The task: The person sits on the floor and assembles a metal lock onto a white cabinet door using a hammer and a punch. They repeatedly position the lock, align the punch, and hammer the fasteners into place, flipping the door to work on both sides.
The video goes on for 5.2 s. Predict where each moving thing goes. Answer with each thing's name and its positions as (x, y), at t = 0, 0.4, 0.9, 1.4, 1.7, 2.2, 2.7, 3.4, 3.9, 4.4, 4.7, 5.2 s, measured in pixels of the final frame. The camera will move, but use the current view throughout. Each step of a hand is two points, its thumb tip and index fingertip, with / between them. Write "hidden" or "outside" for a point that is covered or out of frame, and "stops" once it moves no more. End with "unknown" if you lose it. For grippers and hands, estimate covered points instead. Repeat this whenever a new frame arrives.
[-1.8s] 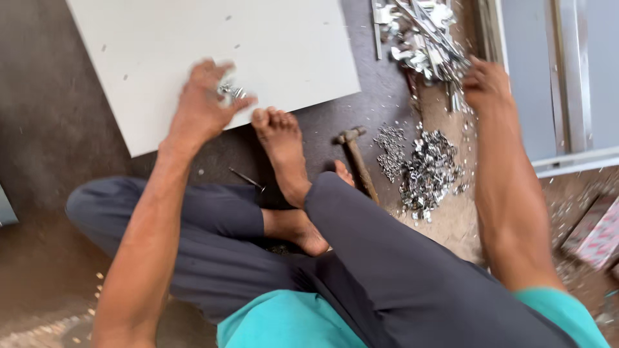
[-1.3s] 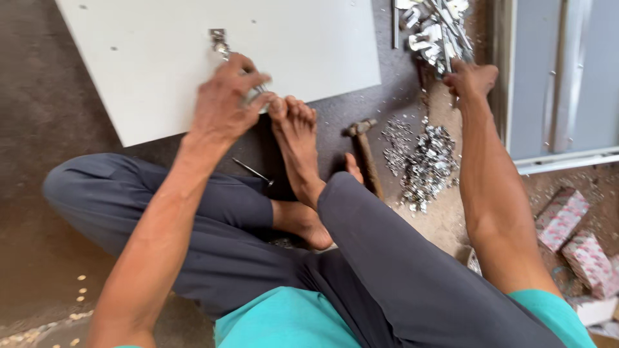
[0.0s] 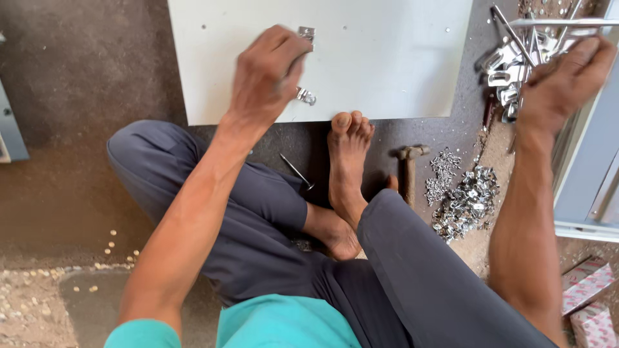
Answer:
steel sliding bolt with hasp: (575, 29) (402, 62) (381, 73) (331, 148) (333, 142) (370, 61) (343, 75) (331, 79) (330, 81) (338, 80) (333, 79) (333, 79)
dark red marker pen: (488, 111) (488, 111) (488, 111) (488, 111) (488, 111) (488, 111) (488, 111) (488, 111) (488, 111) (488, 111) (488, 111) (503, 98)
chrome bolt guide bracket: hidden (317, 63) (326, 64) (326, 163) (328, 157) (351, 56) (327, 84) (328, 97) (328, 98) (322, 92) stops
chrome bolt guide bracket: (306, 96) (306, 96) (306, 96) (325, 62) (334, 92) (390, 41) (346, 56) (328, 61) (328, 61) (325, 40) (324, 26) (324, 26)
left hand: (303, 56)/(309, 47) (307, 74)/(314, 58) (328, 75)/(327, 59) (322, 72)/(325, 56) (327, 91)/(335, 66) (344, 87)/(348, 71) (322, 147)/(318, 141) (316, 104)/(317, 93) (328, 63)/(316, 53) (337, 37)/(317, 43) (309, 158)/(304, 154) (328, 67)/(310, 16)
right hand: (577, 57)/(567, 37) (393, 93)/(390, 82) (379, 100)/(368, 97) (354, 147)/(347, 152) (357, 142)/(347, 146) (387, 89)/(373, 80) (359, 91)/(352, 78) (350, 99)/(343, 72) (356, 96)/(344, 72) (371, 98)/(372, 74) (469, 123)/(471, 117) (494, 106)/(512, 90)

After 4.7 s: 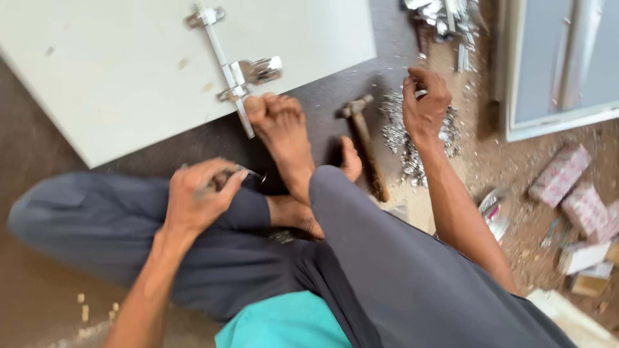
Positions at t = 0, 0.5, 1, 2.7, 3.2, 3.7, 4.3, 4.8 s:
steel sliding bolt with hasp: (237, 72) (237, 72) (240, 72) hidden (225, 81) (214, 86) (193, 94) (212, 67)
dark red marker pen: (422, 39) (432, 40) (240, 101) (195, 27) (172, 34) (279, 47) (239, 88) (257, 92)
left hand: (243, 173)/(236, 170) (228, 68)/(180, 18) (235, 65)/(193, 37) unknown
right hand: (406, 76)/(407, 69) (429, 49)/(441, 26) (254, 95)/(248, 84) (228, 17)/(219, 9) (205, 25)/(198, 19) (297, 36)/(288, 32) (270, 84)/(262, 78) (280, 85)/(272, 73)

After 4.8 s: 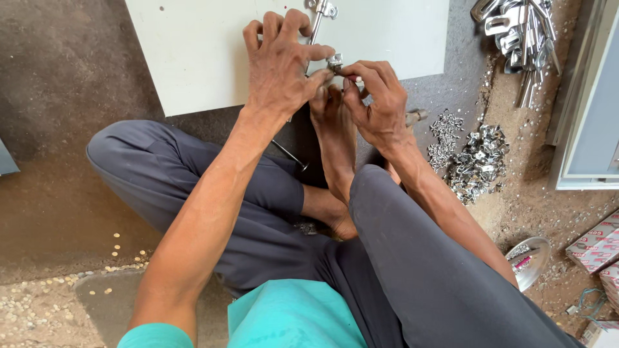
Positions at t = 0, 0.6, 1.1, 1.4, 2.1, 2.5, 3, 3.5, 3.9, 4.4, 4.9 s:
white metal cabinet door: (285, 48) (285, 48) (285, 48) (285, 48) (294, 51) (309, 64) (317, 73) stops
steel sliding bolt with hasp: (309, 48) (310, 55) (302, 10) (115, 60) (106, 48) stops
wooden-handled hammer: (414, 121) (414, 121) (414, 121) (414, 121) (414, 121) (414, 121) (414, 121) (425, 137) (435, 126) (441, 152) (373, 115)
flat-headed steel punch: (289, 155) (289, 155) (289, 155) (289, 155) (289, 155) (289, 155) (270, 153) (299, 69) (312, 67) (315, 64) (317, 55)
dark red marker pen: (352, 77) (350, 63) (377, 112) (374, 106) (369, 91) stops
small chrome lock staple: (335, 63) (335, 67) (336, 66) (339, 60) (384, 88) stops
left hand: (333, 75)/(330, 55) (331, 74)/(329, 54) (289, 33)/outside outside (216, 74)/(235, 81) (236, 83)/(242, 81) (258, 154)/(263, 136) (300, 73)/(300, 67) (309, 71)/(309, 58) (310, 69)/(312, 56) (311, 63)/(313, 52)
right hand: (350, 81)/(347, 68) (348, 67)/(345, 56) (376, 119)/(388, 91) (349, 75)/(356, 63) (434, 45)/(426, 66) (425, 64)/(420, 73) (395, 139)/(407, 133) (421, 189)/(420, 176) (424, 178)/(413, 171) (421, 188)/(420, 185) (394, 164)/(396, 169)

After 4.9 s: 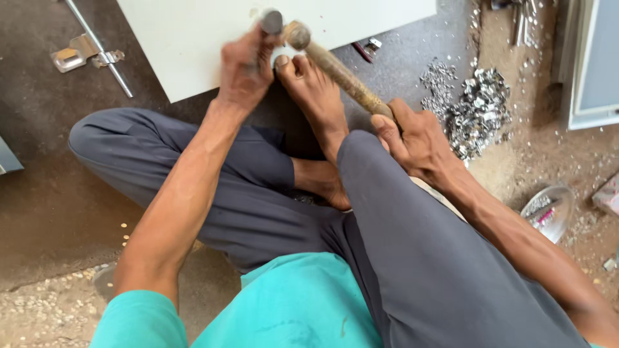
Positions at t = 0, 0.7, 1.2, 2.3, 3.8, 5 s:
wooden-handled hammer: (340, 75) (388, 45) (401, 51) (432, 47) (297, 47) (310, 28)
flat-headed steel punch: (272, 25) (286, 14) outside (319, 7) outside outside
left hand: (278, 37)/(277, 25) (291, 29)/(293, 18) (305, 8)/outside (318, 22)/(318, 7) outside outside
right hand: (380, 126)/(387, 131) (402, 120)/(402, 123) (410, 126)/(414, 136) (424, 128)/(421, 136) (343, 98)/(355, 95) (364, 91)/(374, 100)

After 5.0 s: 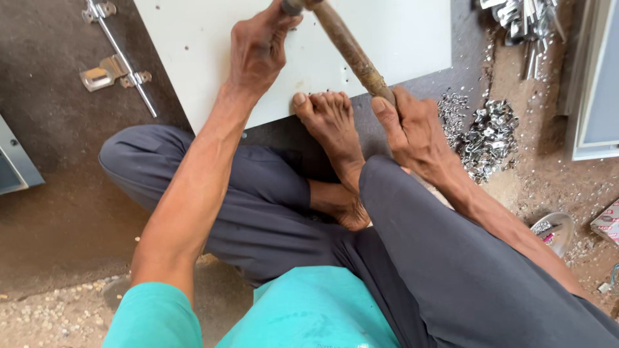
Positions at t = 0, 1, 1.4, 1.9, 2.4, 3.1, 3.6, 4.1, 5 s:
steel sliding bolt with hasp: (115, 67) (115, 67) (115, 67) (115, 67) (115, 67) (120, 113) (101, 92) (106, 121) (106, 121)
wooden-handled hammer: (350, 50) (444, 66) (413, 156) (393, 136) stops
flat-headed steel punch: (291, 9) (294, 104) (295, 134) (296, 156) stops
chrome bolt guide bracket: (135, 79) (135, 79) (135, 79) (135, 79) (135, 79) (112, 97) (97, 108) (97, 183) (283, 102)
right hand: (385, 109)/(391, 118) (413, 117)/(410, 118) (433, 179)/(446, 185) (400, 90)/(399, 69) (471, 102)/(471, 92) (453, 103)/(455, 95) (457, 95)/(460, 94) (448, 101)/(454, 99) (313, 103)/(316, 98)

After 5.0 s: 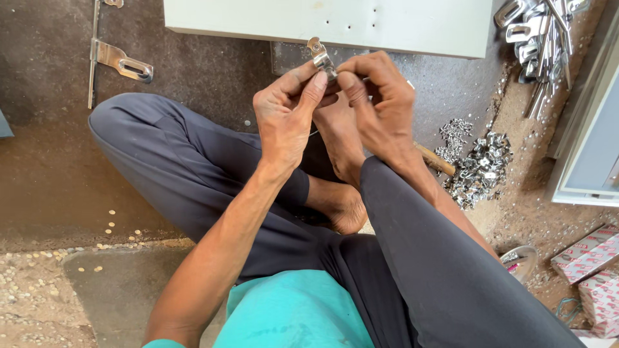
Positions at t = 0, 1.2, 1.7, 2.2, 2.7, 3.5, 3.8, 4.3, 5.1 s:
white metal cabinet door: (329, 23) (329, 23) (329, 23) (329, 23) (329, 23) outside outside outside outside
chrome bolt guide bracket: (322, 60) (335, 77) (347, 88) (335, 20) (332, 16) hidden hidden hidden hidden
grey steel block: (309, 58) (309, 58) (309, 58) (309, 58) (309, 58) (309, 58) (319, 50) (333, 37) hidden
left hand: (322, 77)/(324, 58) (331, 102)/(331, 83) (337, 105)/(343, 87) (316, 15)/(305, 16) (320, 22)/(308, 19) (435, 90)/(437, 89) (364, 22)/(359, 15) outside (301, 47)/(300, 51)
right hand: (341, 75)/(343, 71) (340, 96)/(343, 88) (354, 87)/(353, 76) (352, 25)/(355, 22) (351, 44)/(340, 4) outside outside/(356, 1) (314, 68)/outside (402, 23)/(397, 33)

